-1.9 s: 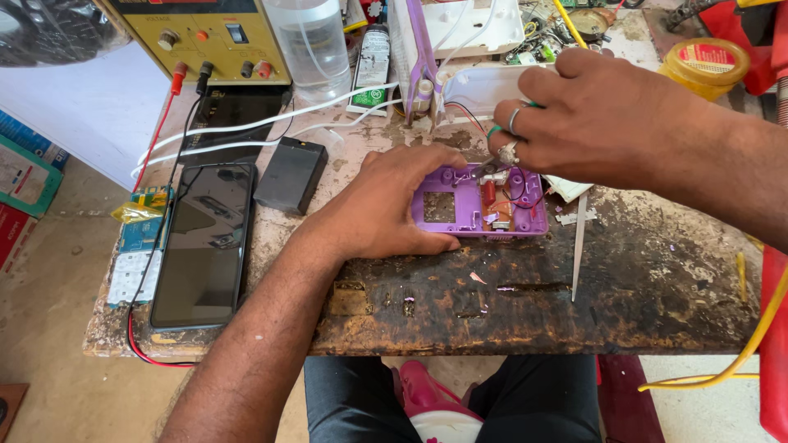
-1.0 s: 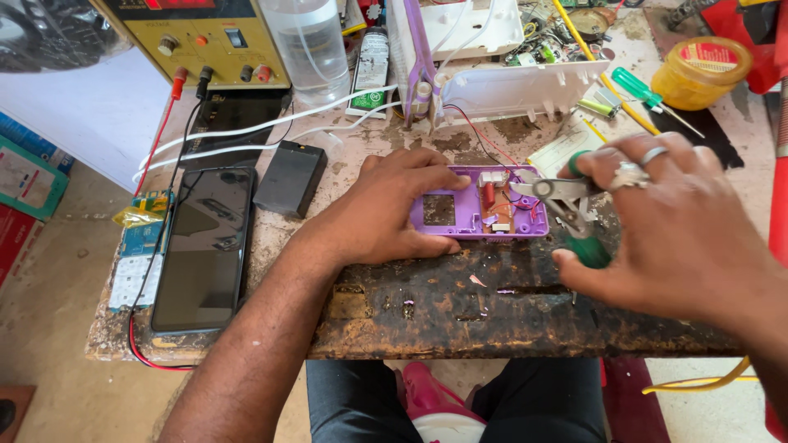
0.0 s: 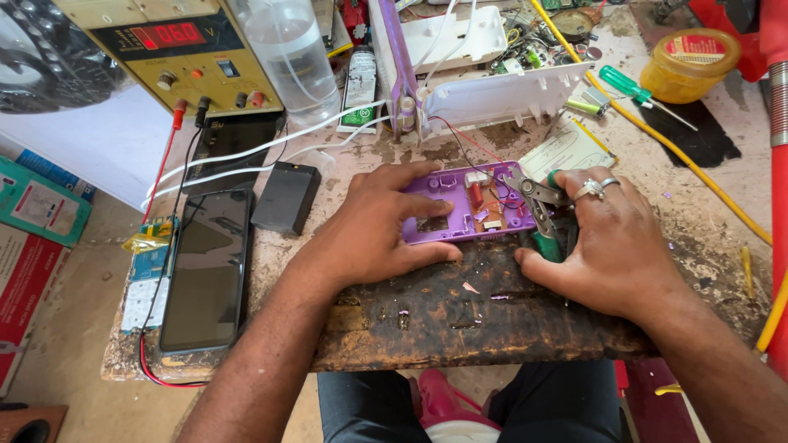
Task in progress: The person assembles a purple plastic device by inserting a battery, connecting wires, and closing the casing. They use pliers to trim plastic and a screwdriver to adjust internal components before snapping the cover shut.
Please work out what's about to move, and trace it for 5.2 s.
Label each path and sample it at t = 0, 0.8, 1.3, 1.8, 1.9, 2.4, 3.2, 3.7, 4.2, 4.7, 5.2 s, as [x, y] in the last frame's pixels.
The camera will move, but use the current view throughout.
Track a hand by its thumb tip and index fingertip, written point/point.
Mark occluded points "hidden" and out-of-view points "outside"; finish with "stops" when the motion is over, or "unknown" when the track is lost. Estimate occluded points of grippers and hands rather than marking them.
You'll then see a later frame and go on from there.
purple plastic casing: [463, 204] [486, 207] [489, 204] [458, 204] [459, 204] [456, 206] [456, 214] [472, 226] stops
green-handled cutting pliers: [545, 209] [580, 186] [578, 187] [578, 184] [575, 182] [578, 185] [607, 183] [525, 201] [520, 205] stops
left hand: [452, 262]/[446, 209] [482, 207]/[474, 196] [478, 211]/[461, 215] [429, 214]/[424, 210] [424, 216]/[425, 210] [419, 226]/[426, 219] [422, 193]/[432, 173] [450, 207]/[464, 183] stops
right hand: [526, 258]/[559, 177] [541, 229]/[605, 163] [538, 227]/[603, 161] [538, 228]/[605, 161] [538, 228]/[603, 158] [539, 229]/[606, 159] [547, 237]/[641, 133] [559, 240]/[554, 173] [539, 249]/[536, 163] [538, 253]/[538, 174] [539, 251]/[536, 171]

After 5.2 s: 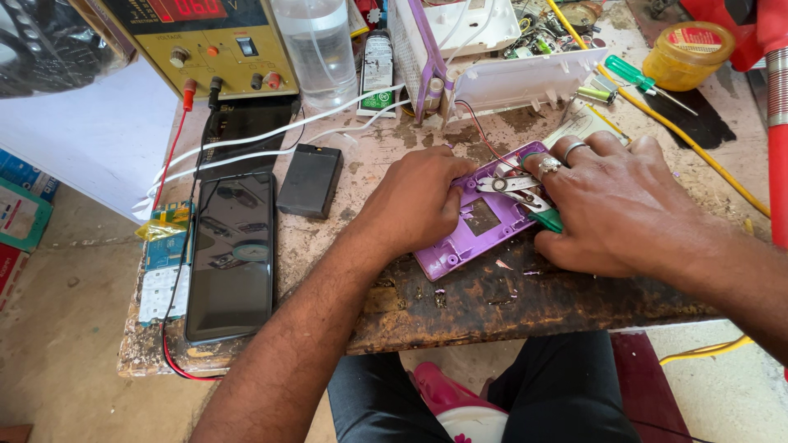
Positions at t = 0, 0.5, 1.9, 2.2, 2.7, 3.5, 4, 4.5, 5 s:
purple plastic casing: [481, 214] [481, 213] [507, 225] [503, 230] [518, 208] stops
green-handled cutting pliers: [526, 196] [523, 195] [583, 220] [557, 284] [573, 222] [535, 210] [530, 214] [534, 206] [532, 214]
left hand: [453, 192]/[469, 175] [451, 193]/[467, 175] [460, 217]/[476, 182] [465, 228]/[456, 179] [463, 205]/[466, 165] [479, 219]/[482, 176] [477, 218]/[481, 177] [477, 219]/[480, 177] [480, 224]/[482, 181]
right hand: [545, 236]/[538, 160] [542, 235]/[536, 158] [563, 268]/[615, 186] [545, 336]/[577, 256] [564, 272]/[605, 179] [539, 254]/[544, 179] [529, 255]/[539, 179] [537, 242]/[547, 180] [532, 256]/[543, 182]

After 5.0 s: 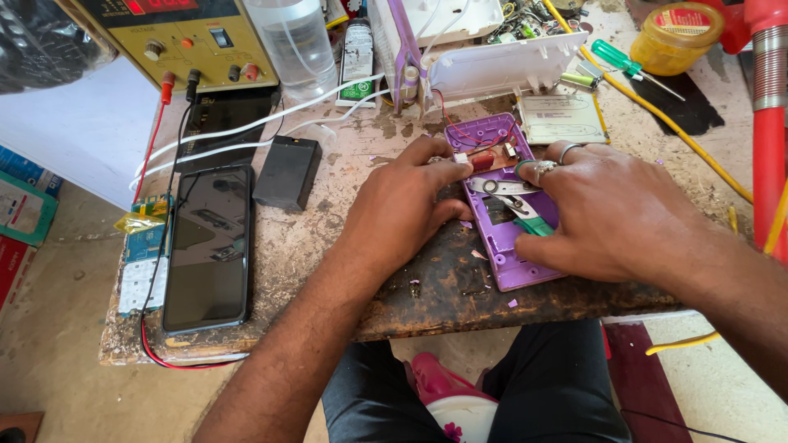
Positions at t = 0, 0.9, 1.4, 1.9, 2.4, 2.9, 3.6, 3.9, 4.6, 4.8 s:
purple plastic casing: [502, 202] [501, 204] [503, 203] [502, 203] [503, 202] [498, 206] [449, 189] [452, 189] stops
green-handled cutting pliers: [518, 204] [520, 208] [518, 201] [519, 201] [582, 175] [640, 191] [631, 188] [676, 144] stops
left hand: [466, 215]/[468, 172] [462, 216]/[466, 172] [464, 218]/[466, 171] [463, 217]/[465, 170] [467, 240]/[467, 171] [480, 267]/[461, 181] [412, 183]/[422, 144] [427, 179]/[435, 145] [445, 189]/[430, 175] [453, 226]/[404, 153]
right hand: [518, 246]/[531, 171] [526, 250]/[534, 173] [527, 247]/[519, 165] [526, 240]/[516, 167] [559, 236]/[577, 155] [596, 219]/[658, 149] [589, 192]/[662, 145] [578, 234]/[590, 214] [573, 209]/[586, 200] [575, 212]/[586, 203]

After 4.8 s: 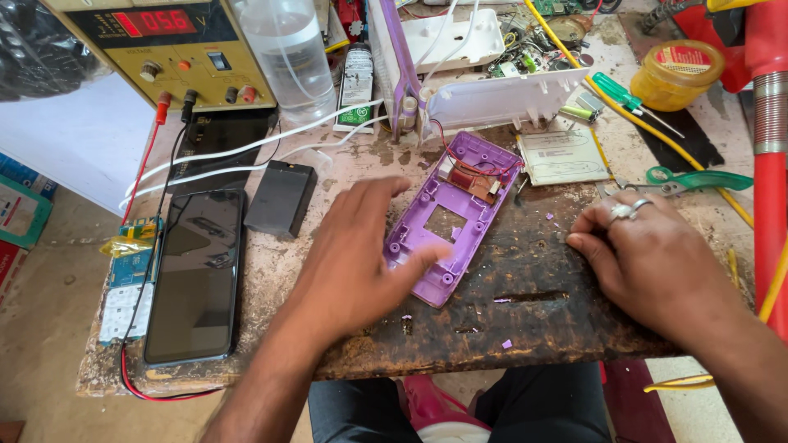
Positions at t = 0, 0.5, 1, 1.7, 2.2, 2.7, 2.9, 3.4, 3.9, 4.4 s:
purple plastic casing: [452, 218] [444, 216] [436, 226] [445, 211] [454, 202] stops
small razor blade: hidden hidden hidden [434, 174] [437, 161] [445, 162] [442, 161] [448, 157] [443, 156] [456, 161]
left hand: [448, 254]/[401, 177] [441, 302]/[392, 202] [403, 296]/[359, 195] [417, 263]/[381, 142] [430, 198]/[428, 154] [427, 206]/[424, 164] [424, 204]/[427, 160] [425, 202]/[428, 164] [420, 199]/[425, 159] [422, 199]/[426, 155]
right hand: [572, 240]/[583, 231] [489, 185]/[477, 173] [447, 182]/[432, 176] [449, 180]/[440, 170] [458, 173]/[448, 158] [464, 168]/[454, 158] [461, 170]/[456, 162] [460, 159]/[459, 151] [464, 170]/[452, 158] [474, 166]/[467, 153]

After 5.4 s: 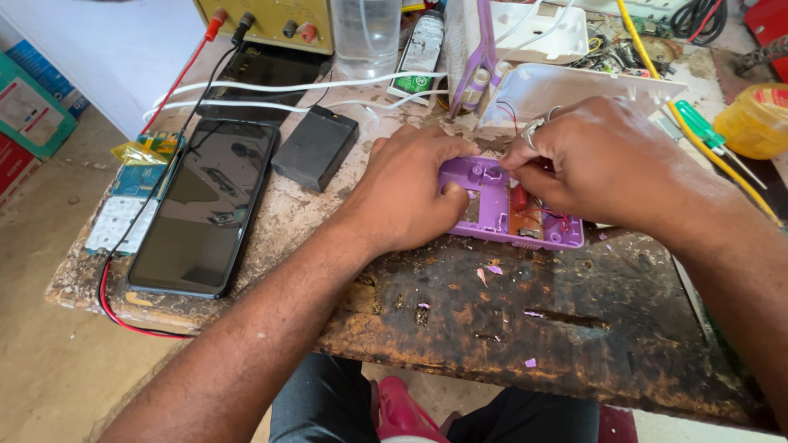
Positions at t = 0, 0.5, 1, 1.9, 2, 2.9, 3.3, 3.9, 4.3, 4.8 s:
left hand: [456, 192]/[467, 155] [460, 195]/[469, 157] [457, 192]/[471, 154] [458, 189]/[473, 154] [461, 186]/[476, 154] [460, 182]/[475, 155] [454, 187]/[470, 161] [455, 185]/[467, 155] [461, 192]/[486, 143] [458, 192]/[485, 152]
right hand: [516, 176]/[519, 168] [520, 181]/[525, 172] [525, 185]/[521, 169] [521, 182]/[537, 174] [525, 179]/[530, 175] [530, 180]/[548, 175] [529, 177]/[557, 176] [546, 187]/[529, 180] [537, 169]/[524, 160] [527, 178]/[522, 167]

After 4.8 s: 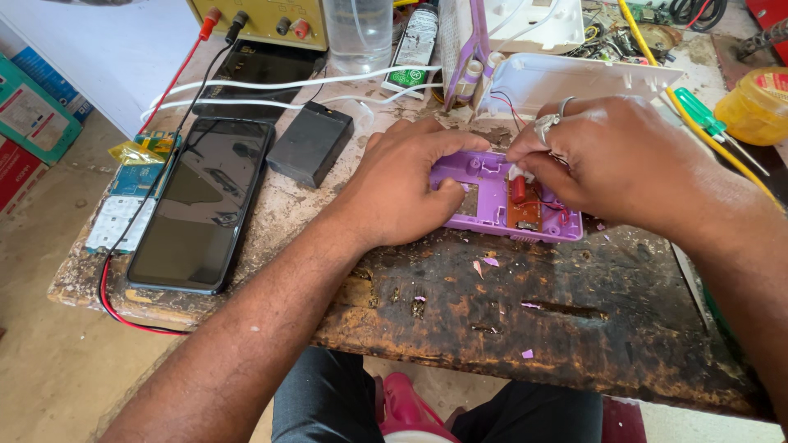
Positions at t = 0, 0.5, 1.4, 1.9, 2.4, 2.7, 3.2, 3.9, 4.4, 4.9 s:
small razor blade: hidden hidden hidden hidden [504, 173] [489, 150] stops
right hand: [525, 171]/[520, 159] [522, 170]/[518, 169] [522, 169]/[532, 163] [528, 168]/[514, 162] [527, 170]/[516, 166] [511, 163]/[502, 149] [508, 167]/[525, 161] [515, 165]/[509, 153] [525, 164]/[523, 158] [510, 160]/[529, 158]

